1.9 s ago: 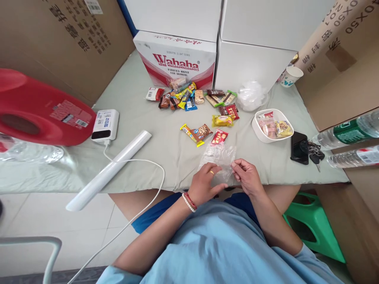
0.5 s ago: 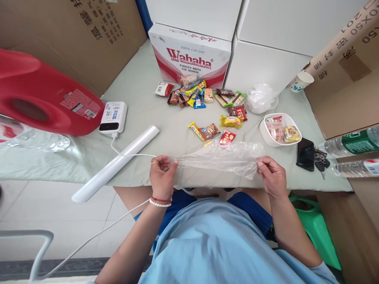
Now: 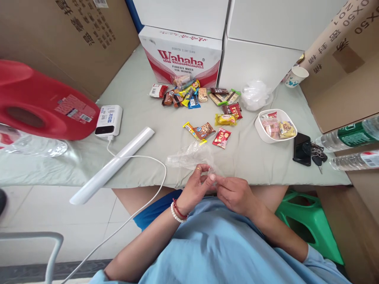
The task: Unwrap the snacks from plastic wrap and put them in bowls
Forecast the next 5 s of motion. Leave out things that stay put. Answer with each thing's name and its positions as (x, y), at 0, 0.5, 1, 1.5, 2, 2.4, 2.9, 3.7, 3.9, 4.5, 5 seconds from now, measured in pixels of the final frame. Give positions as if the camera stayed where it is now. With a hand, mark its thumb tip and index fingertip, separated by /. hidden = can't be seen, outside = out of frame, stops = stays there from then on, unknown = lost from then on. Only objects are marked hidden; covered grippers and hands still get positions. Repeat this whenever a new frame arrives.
clear plastic wrap sheet: (197, 160) (197, 165) (194, 164) (179, 154) (185, 166) (186, 168) (189, 161) (196, 172) (195, 172) (194, 173) (201, 169)
left hand: (216, 175)/(212, 171) (205, 170)/(204, 173) (201, 174)/(202, 174) (194, 170)/(196, 170) (193, 167)/(193, 168) (191, 165)/(193, 166) (168, 158)/(168, 163) (185, 168)/(189, 169) (180, 164)/(183, 162) (174, 151)/(174, 156) (176, 149)/(173, 149)
right hand: (218, 189)/(215, 194) (225, 174)/(220, 178) (201, 156)/(205, 158) (209, 148)/(211, 154) (193, 162)/(193, 164) (191, 163)/(194, 162) (222, 145)/(226, 149) (221, 171)/(215, 167) (220, 165)/(218, 167) (227, 161)/(229, 164) (237, 151)/(241, 155)

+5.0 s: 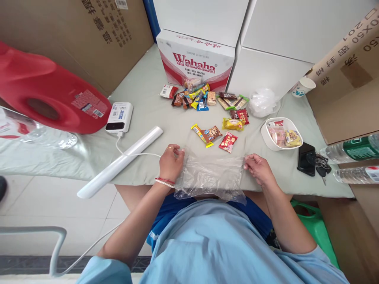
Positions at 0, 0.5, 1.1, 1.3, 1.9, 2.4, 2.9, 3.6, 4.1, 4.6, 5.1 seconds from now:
clear plastic wrap sheet: (211, 172) (218, 176) (217, 167) (218, 164) (217, 162) (213, 169) stops
brown snack packet: (212, 134) (212, 134) (212, 134) (212, 134) (212, 134) (212, 134) (244, 110) (209, 161) (212, 162) stops
dark brown snack packet: (178, 99) (178, 99) (178, 99) (178, 99) (178, 99) (178, 99) (178, 99) (178, 99) (178, 99) (177, 99) (207, 120)
left hand: (183, 150)/(180, 150) (193, 172)/(202, 170) (202, 167)/(204, 153) (202, 173)/(202, 157) (202, 163)/(198, 149) (203, 167)/(199, 153) (199, 163)/(198, 152) (197, 161)/(197, 148) (195, 168)/(196, 155) stops
right hand: (243, 156)/(247, 161) (242, 155)/(246, 159) (238, 161)/(236, 153) (243, 144)/(241, 148) (232, 190)/(225, 176) (226, 136)/(212, 125) (239, 115)/(243, 110) (215, 169)/(210, 157) (219, 170)/(212, 159) (180, 113)/(179, 101) (206, 123)/(206, 119)

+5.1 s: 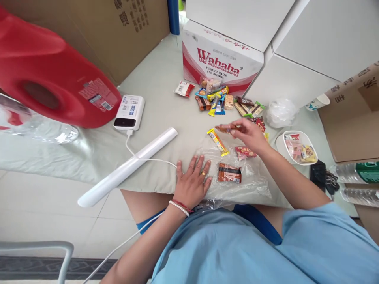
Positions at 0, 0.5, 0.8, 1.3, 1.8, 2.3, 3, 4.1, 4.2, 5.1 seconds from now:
clear plastic wrap sheet: (232, 178) (232, 178) (232, 178) (232, 178) (232, 178) (226, 183) (231, 181) (220, 178) stops
dark brown snack packet: (228, 128) (239, 176) (240, 172) (225, 170) (235, 173) (232, 173) (232, 173) (224, 169) (227, 169) (227, 170)
left hand: (211, 177)/(212, 162) (211, 177)/(212, 163) (210, 177)/(211, 162) (210, 177)/(211, 162) (205, 175)/(206, 159) (195, 201)/(206, 184) (208, 171)/(206, 173) (208, 183)/(210, 173) (208, 181)/(209, 175) (196, 185)/(201, 170)
right hand: (229, 131)/(229, 126) (243, 189)/(238, 175) (243, 179)/(239, 165) (227, 179)/(224, 166) (239, 194)/(239, 171) (257, 203)/(250, 200) (260, 185)/(256, 189) (225, 180)/(223, 168) (228, 179)/(225, 167) (231, 183)/(227, 168)

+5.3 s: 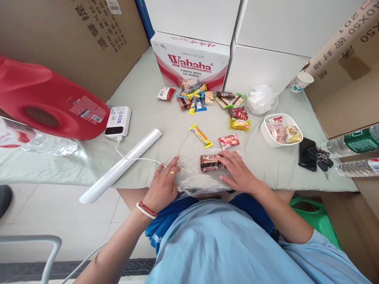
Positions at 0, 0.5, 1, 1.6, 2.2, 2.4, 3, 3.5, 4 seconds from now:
clear plastic wrap sheet: (203, 170) (208, 171) (206, 162) (214, 160) (204, 157) (208, 160) (206, 161) (219, 161) (207, 157)
brown snack packet: (211, 163) (210, 163) (210, 163) (213, 162) (208, 160) (208, 161) (206, 161) (218, 161) (207, 157)
left hand: (172, 182)/(182, 170) (181, 190)/(187, 167) (180, 158)/(180, 160) (203, 167)/(209, 163) (208, 163)/(213, 159) (199, 164)/(208, 163) (195, 159)/(196, 155) (214, 167)/(216, 153) (213, 168)/(216, 157)
right hand: (221, 177)/(216, 158) (231, 185)/(228, 186) (230, 158)/(231, 154) (215, 142)/(215, 131) (211, 156)/(205, 153) (214, 166)/(204, 161) (211, 168)/(202, 169) (228, 158)/(231, 148) (215, 151)/(214, 152)

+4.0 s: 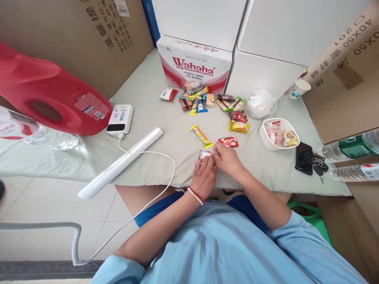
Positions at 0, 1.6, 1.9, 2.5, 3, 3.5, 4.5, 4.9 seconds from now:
clear plastic wrap sheet: (207, 157) (306, 124) (289, 123) (272, 126) (269, 129) (289, 113) stops
brown snack packet: (207, 157) (305, 124) (289, 124) (272, 126) (269, 129) (289, 113) stops
dark brown snack packet: hidden (303, 125) (287, 124) (271, 127) (268, 130) hidden hidden hidden
white bowl of snacks: (280, 134) (280, 134) (280, 134) (266, 137) stops
clear plastic wrap sheet: hidden hidden hidden hidden hidden hidden (236, 138) (214, 169)
left hand: (213, 168)/(215, 158) (195, 169)/(197, 159) (196, 170)/(202, 165) (196, 170)/(201, 166) (196, 170)/(201, 166) (196, 170)/(201, 167) (202, 172)/(203, 168) (203, 165)/(199, 168)
right hand: (215, 152)/(214, 153) (303, 131)/(305, 127) (287, 124)/(292, 122) (276, 127)/(278, 127) (274, 127)/(277, 125) (276, 109)/(275, 113) (245, 134)/(247, 139) (231, 163)/(233, 168)

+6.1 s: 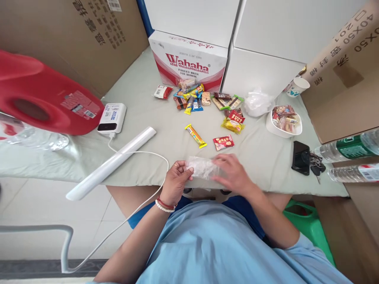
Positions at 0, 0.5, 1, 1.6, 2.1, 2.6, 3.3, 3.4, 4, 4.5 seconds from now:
clear plastic wrap sheet: (201, 168) (205, 168) (213, 165) (221, 163) (227, 171) (218, 171) (213, 158) (214, 157) (210, 156) (208, 153)
left hand: (194, 168)/(188, 165) (198, 168)/(192, 165) (217, 175)/(203, 155) (199, 154)/(196, 156) (204, 175)/(212, 164) (185, 155)/(187, 162) (179, 155)/(178, 159) (181, 156)/(179, 159) (182, 153)/(181, 156) (179, 149)/(181, 152)
right hand: (218, 171)/(215, 164) (220, 163)/(223, 167) (225, 165)/(227, 169) (250, 163)/(252, 164) (252, 166)/(253, 167) (252, 165)/(254, 166) (259, 152)/(256, 153) (245, 144)/(242, 144) (220, 139)/(217, 137) (231, 150)/(226, 149)

